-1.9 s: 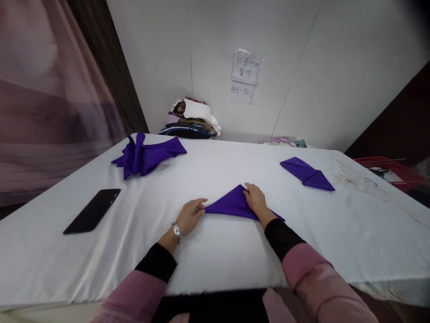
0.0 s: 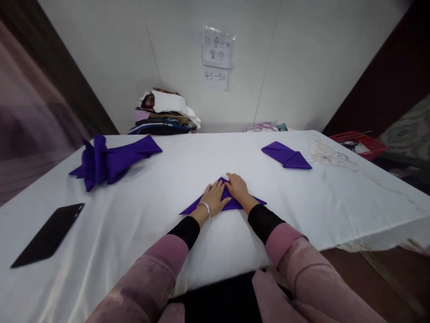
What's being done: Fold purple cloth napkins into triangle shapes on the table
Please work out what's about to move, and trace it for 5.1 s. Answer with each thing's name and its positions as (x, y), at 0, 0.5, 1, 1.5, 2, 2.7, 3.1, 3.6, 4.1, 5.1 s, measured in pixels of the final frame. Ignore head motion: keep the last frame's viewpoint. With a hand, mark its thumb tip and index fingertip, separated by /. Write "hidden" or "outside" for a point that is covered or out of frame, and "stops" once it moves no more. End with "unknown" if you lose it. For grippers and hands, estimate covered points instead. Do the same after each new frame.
left hand: (230, 198)/(225, 185) (229, 198)/(224, 185) (230, 197)/(224, 184) (226, 200)/(227, 187) (223, 199)/(222, 185) (177, 214)/(176, 207) (183, 218)/(185, 220) (213, 209)/(212, 197) (219, 203)/(215, 191) (229, 202)/(222, 187)
right hand: (226, 183)/(225, 175) (228, 188)/(228, 178) (253, 188)/(252, 180) (216, 202)/(215, 187) (217, 197)/(218, 183) (217, 200)/(219, 185) (217, 201)/(218, 186) (217, 201)/(217, 186) (216, 200)/(216, 184) (239, 196)/(239, 182)

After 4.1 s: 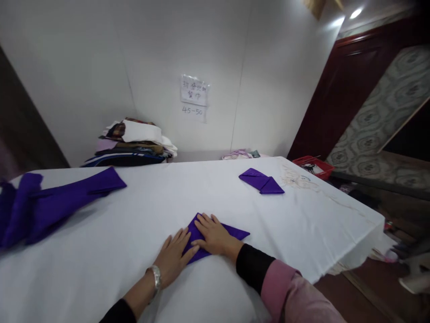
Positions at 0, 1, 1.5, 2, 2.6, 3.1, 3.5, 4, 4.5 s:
left hand: (197, 248)/(193, 231) (209, 244)/(201, 224) (209, 244)/(201, 224) (208, 243)/(202, 224) (209, 244)/(203, 226) (197, 243)/(197, 225) (146, 249)/(144, 239) (151, 279)/(151, 280) (171, 277)/(171, 276)
right hand: (193, 245)/(194, 222) (220, 235)/(219, 217) (233, 230)/(234, 213) (213, 241)/(213, 220) (215, 255)/(213, 230) (195, 246)/(197, 225) (195, 248)/(197, 227) unknown

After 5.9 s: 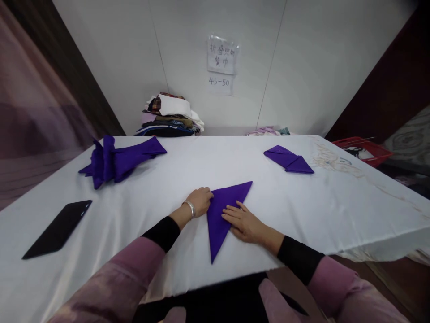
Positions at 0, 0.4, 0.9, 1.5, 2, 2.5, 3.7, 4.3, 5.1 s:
purple cloth napkin: (222, 212) (219, 216) (228, 203) stops
left hand: (210, 200)/(214, 200) (195, 212)/(207, 209) (208, 205)/(206, 208) (210, 202)/(206, 209) (208, 199)/(206, 205) (206, 198)/(205, 204) (202, 199)/(200, 203) (239, 208)/(237, 194) (239, 209)/(237, 195)
right hand: (233, 229)/(221, 218) (227, 239)/(216, 237) (237, 200)/(238, 199) (235, 189)/(238, 193) (239, 187)/(241, 187) (242, 186)/(244, 182) (242, 186)/(243, 182) (242, 187)/(243, 186) (239, 181)/(244, 186)

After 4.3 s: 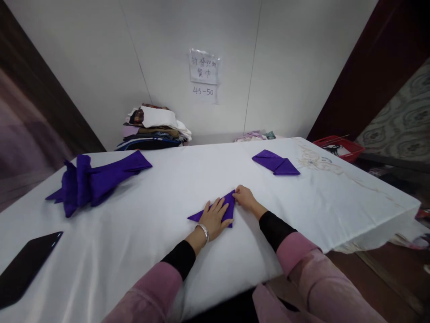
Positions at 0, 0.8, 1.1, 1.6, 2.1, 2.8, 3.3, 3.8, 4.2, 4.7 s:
left hand: (232, 219)/(230, 204) (233, 220)/(230, 205) (233, 220)/(230, 205) (234, 222)/(231, 205) (233, 222)/(227, 203) (203, 229)/(192, 215) (230, 215)/(218, 199) (228, 215)/(218, 200) (229, 227)/(223, 204) (214, 225)/(223, 209)
right hand: (234, 195)/(235, 194) (231, 190)/(236, 194) (233, 191)/(235, 196) (217, 197)/(216, 189) (219, 200)/(219, 190) (217, 202)/(219, 192) (220, 201)/(219, 192) (230, 192)/(230, 184) (231, 191)/(229, 184) (235, 191)/(228, 193)

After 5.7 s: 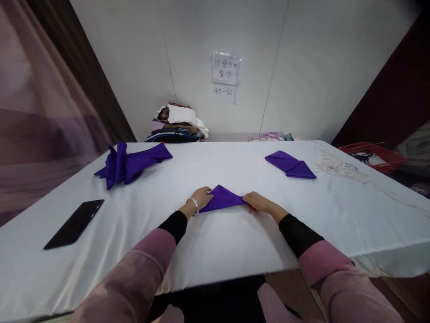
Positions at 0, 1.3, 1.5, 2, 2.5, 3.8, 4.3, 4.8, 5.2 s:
left hand: (213, 194)/(213, 190) (226, 209)/(230, 196) (227, 207)/(228, 193) (222, 208)/(217, 194) (212, 204)/(204, 191) (228, 205)/(230, 189) (224, 202)/(224, 188) (202, 205)/(201, 195) (191, 207)/(188, 198)
right hand: (244, 199)/(247, 208) (211, 215)/(215, 192) (217, 213)/(219, 191) (227, 211)/(228, 194) (226, 212)/(228, 195) (208, 198)/(212, 183) (219, 199)/(221, 187) stops

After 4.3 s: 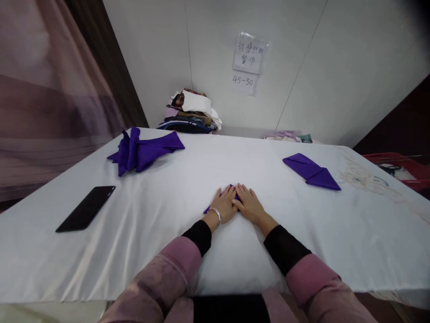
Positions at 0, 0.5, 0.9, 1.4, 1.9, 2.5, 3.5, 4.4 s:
purple cloth napkin: (233, 200) (233, 200) (233, 200) (233, 200) (233, 200) (233, 200) (235, 200) (236, 217)
left hand: (237, 204)/(238, 189) (214, 204)/(213, 193) (202, 205)/(199, 195) (244, 199)/(237, 186) unknown
right hand: (233, 201)/(235, 187) (231, 203)/(235, 187) (231, 203)/(234, 188) (236, 203)/(235, 188) (236, 204)/(235, 188) (243, 208)/(246, 191) (251, 202)/(247, 193) (256, 204)/(249, 202)

